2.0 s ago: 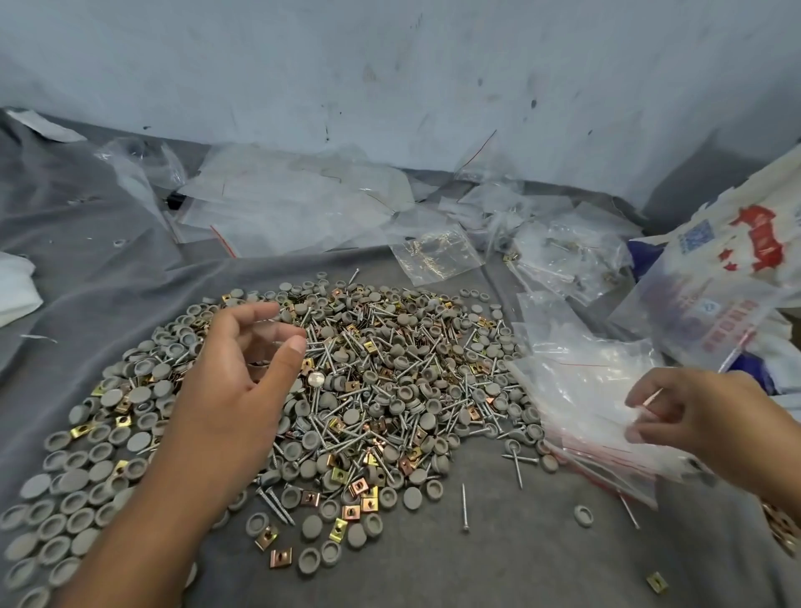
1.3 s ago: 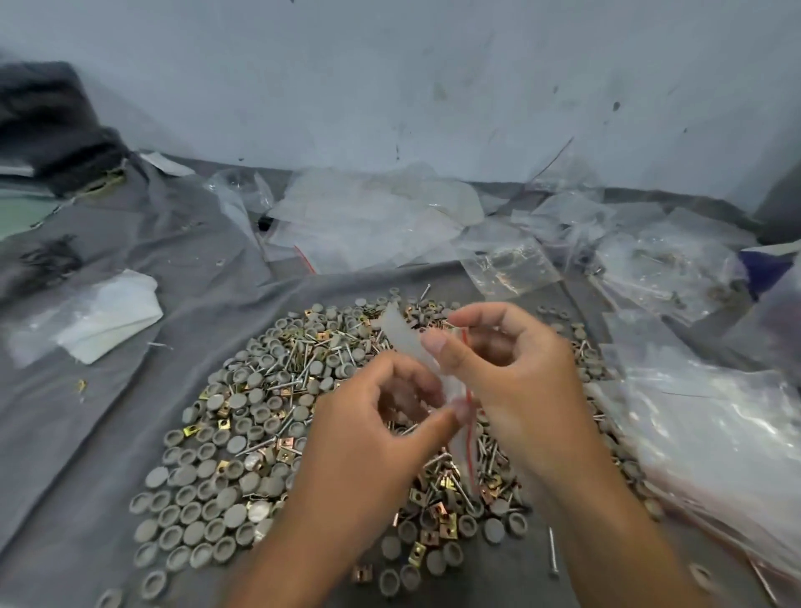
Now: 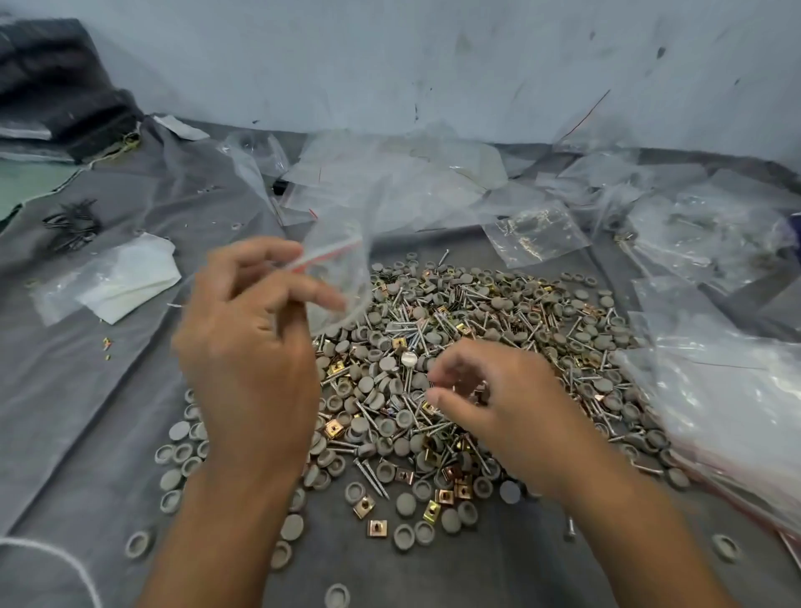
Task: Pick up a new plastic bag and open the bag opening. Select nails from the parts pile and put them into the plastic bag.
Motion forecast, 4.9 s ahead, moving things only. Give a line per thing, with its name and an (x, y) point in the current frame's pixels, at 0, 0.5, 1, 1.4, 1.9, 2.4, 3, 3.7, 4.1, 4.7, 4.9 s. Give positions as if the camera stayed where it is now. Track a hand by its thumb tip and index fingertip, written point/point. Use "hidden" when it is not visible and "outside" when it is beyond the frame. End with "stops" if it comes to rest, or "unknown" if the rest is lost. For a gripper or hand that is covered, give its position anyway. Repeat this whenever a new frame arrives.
clear zip bag with red strip: (335, 270) (371, 325) (380, 342) (348, 323) (347, 325) (371, 335) (345, 324) (347, 322) (355, 327) (368, 332) (371, 332)
left hand: (298, 279)/(330, 279) (384, 348)/(382, 304) (401, 370)/(393, 314) (363, 350)/(346, 286) (362, 352)/(350, 287) (389, 366)/(382, 301) (361, 350)/(345, 281) (361, 346)/(346, 278) (371, 355)/(358, 284) (387, 362)/(373, 287) (385, 362)/(372, 289)
right hand: (422, 390)/(427, 384) (401, 402)/(386, 382) (399, 342)/(406, 317) (391, 357)/(383, 337) (381, 385)/(373, 378) (381, 338)/(387, 324) (382, 393)/(367, 359) (392, 387)/(383, 382) (414, 346)/(407, 335) (427, 327)/(426, 319) (426, 416)/(417, 395)

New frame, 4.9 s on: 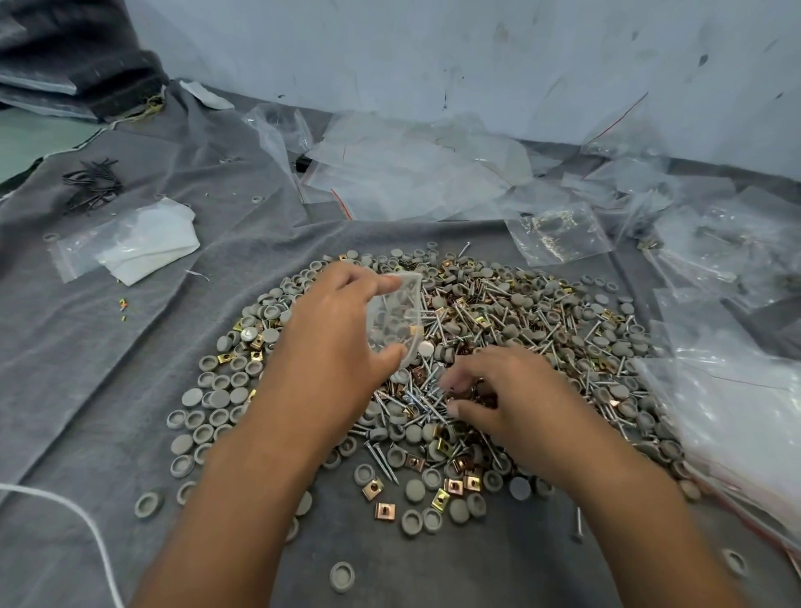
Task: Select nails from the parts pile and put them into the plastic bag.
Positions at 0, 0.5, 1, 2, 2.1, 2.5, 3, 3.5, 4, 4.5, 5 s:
right hand: (441, 405)/(433, 384) (450, 381)/(444, 387) (421, 407)/(431, 397) (445, 299)/(468, 277) (466, 280)/(488, 268) (444, 339)/(449, 336) (448, 394)/(425, 369) (459, 342)/(462, 305) (444, 304)/(447, 281) (440, 342)/(441, 331) (421, 410)/(414, 404)

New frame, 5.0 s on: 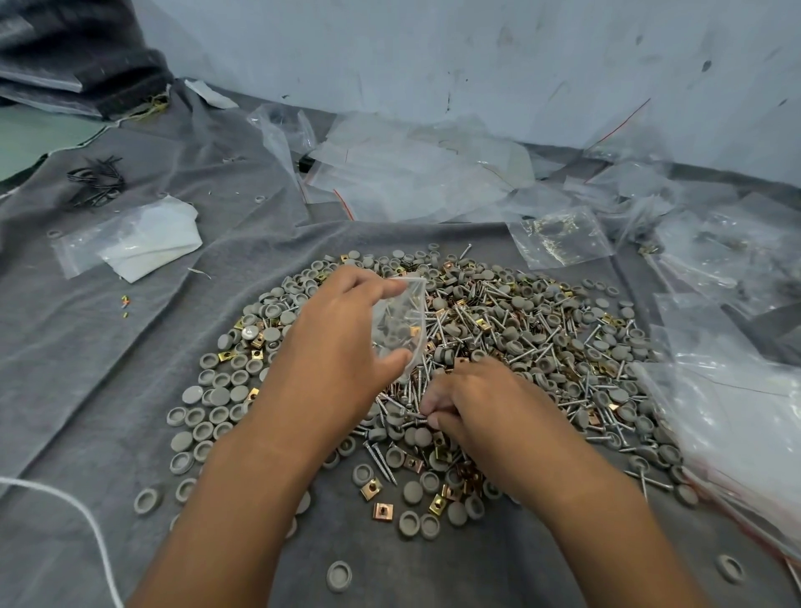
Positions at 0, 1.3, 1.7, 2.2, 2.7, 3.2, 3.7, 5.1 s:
right hand: (420, 411)/(413, 405) (439, 339)/(435, 337) (418, 325)/(416, 305) (446, 514)/(458, 466) (478, 470)/(477, 463) (467, 451)/(463, 433) (447, 456)/(450, 442) (414, 324)/(410, 306)

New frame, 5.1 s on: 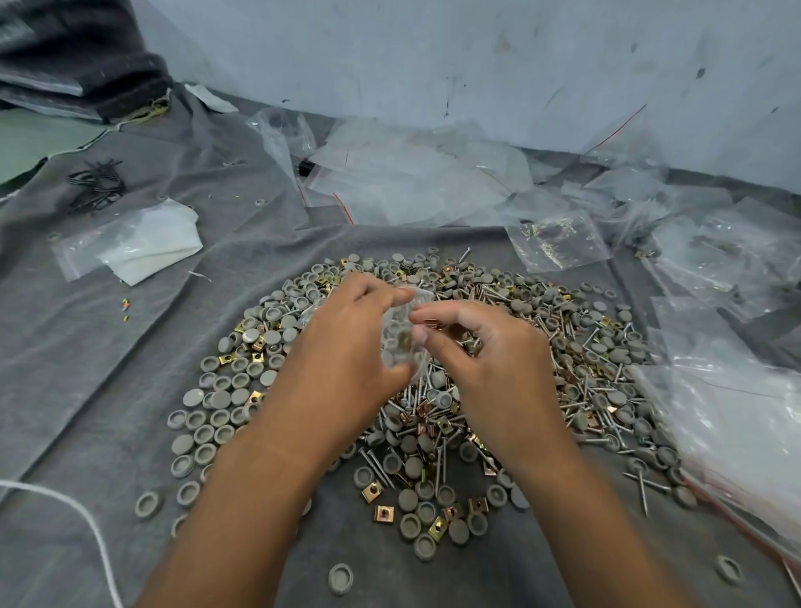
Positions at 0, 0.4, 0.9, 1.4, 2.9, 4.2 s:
right hand: (416, 328)/(412, 309) (427, 321)/(421, 280) (425, 414)/(434, 397) (445, 430)/(437, 411) (427, 325)/(427, 303) (446, 423)/(455, 412)

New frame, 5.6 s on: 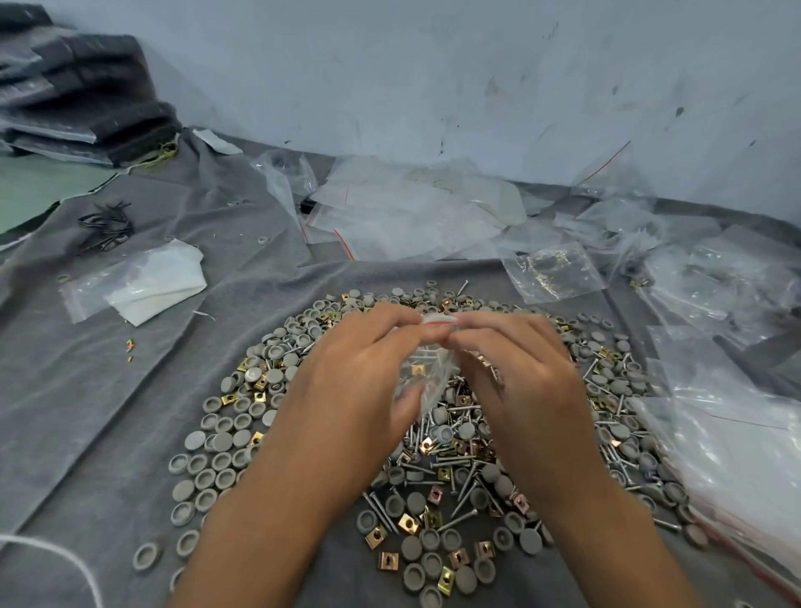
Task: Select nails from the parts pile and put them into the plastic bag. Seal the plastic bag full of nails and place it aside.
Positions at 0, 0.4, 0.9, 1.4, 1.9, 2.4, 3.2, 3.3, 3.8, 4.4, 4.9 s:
clear zip bag with red strip: (427, 364) (461, 371) (456, 372) (446, 387) (452, 401) (455, 400) (479, 379) (478, 380) (483, 396) (474, 399) (472, 400)
left hand: (421, 382)/(441, 325) (468, 357)/(442, 287) (433, 329)/(391, 283) (455, 343)/(412, 280) (473, 351)/(416, 297) (464, 346)/(412, 305) (434, 326)/(377, 306) (427, 328)/(382, 309) (454, 341)/(413, 305) (463, 344)/(419, 307) (458, 356)/(391, 321)
right hand: (462, 345)/(453, 326) (525, 303)/(523, 294) (519, 306)/(545, 279) (490, 329)/(519, 281) (468, 343)/(504, 288) (486, 350)/(520, 280) (517, 328)/(549, 271) (496, 336)/(538, 266) (486, 342)/(538, 264) (473, 345)/(518, 275) (510, 348)/(519, 313)

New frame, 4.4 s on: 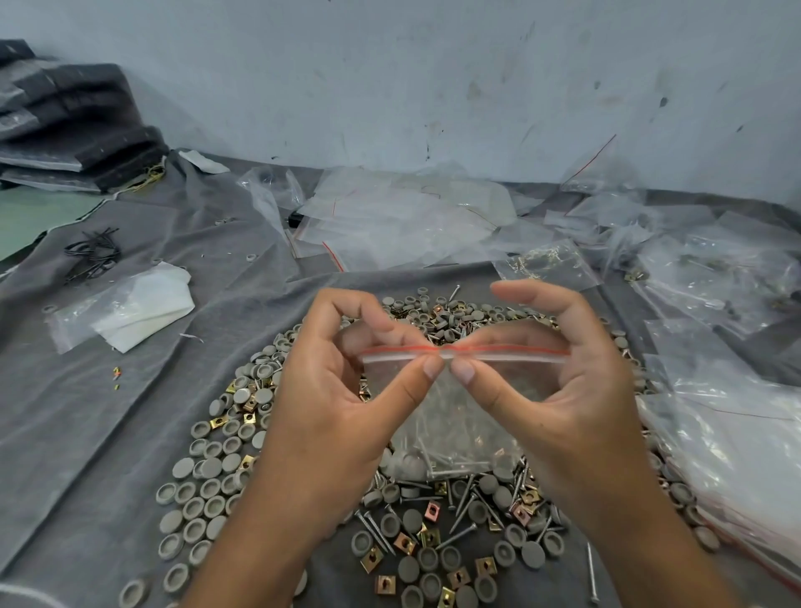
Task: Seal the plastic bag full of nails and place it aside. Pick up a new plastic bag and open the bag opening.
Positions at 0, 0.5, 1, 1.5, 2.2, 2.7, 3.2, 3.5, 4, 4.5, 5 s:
clear zip bag with red strip: (456, 414) (452, 416) (491, 374) hidden hidden hidden hidden hidden hidden hidden hidden
clear zip bag with red strip: hidden hidden hidden hidden (755, 419) (490, 365) (414, 331) (424, 344) (411, 347) (376, 332) (378, 358)
left hand: (441, 356)/(394, 321) (435, 370)/(365, 337) (396, 343)/(391, 282) (314, 299)/(332, 286) (371, 309)/(390, 312) (476, 376)/(492, 369) (442, 364)/(430, 356) (435, 367)/(436, 359) (358, 325)/(371, 327) (341, 338)/(363, 316) (386, 384)/(380, 331)
right hand: (451, 357)/(494, 281) (489, 358)/(496, 321) (519, 301)/(518, 262) (735, 225)/(738, 204) outside/(763, 356) (511, 288)/(479, 311) (438, 336)/(447, 331) (447, 347)/(436, 355) (462, 353)/(449, 363) (383, 422)/(368, 390) (415, 396)/(402, 377)

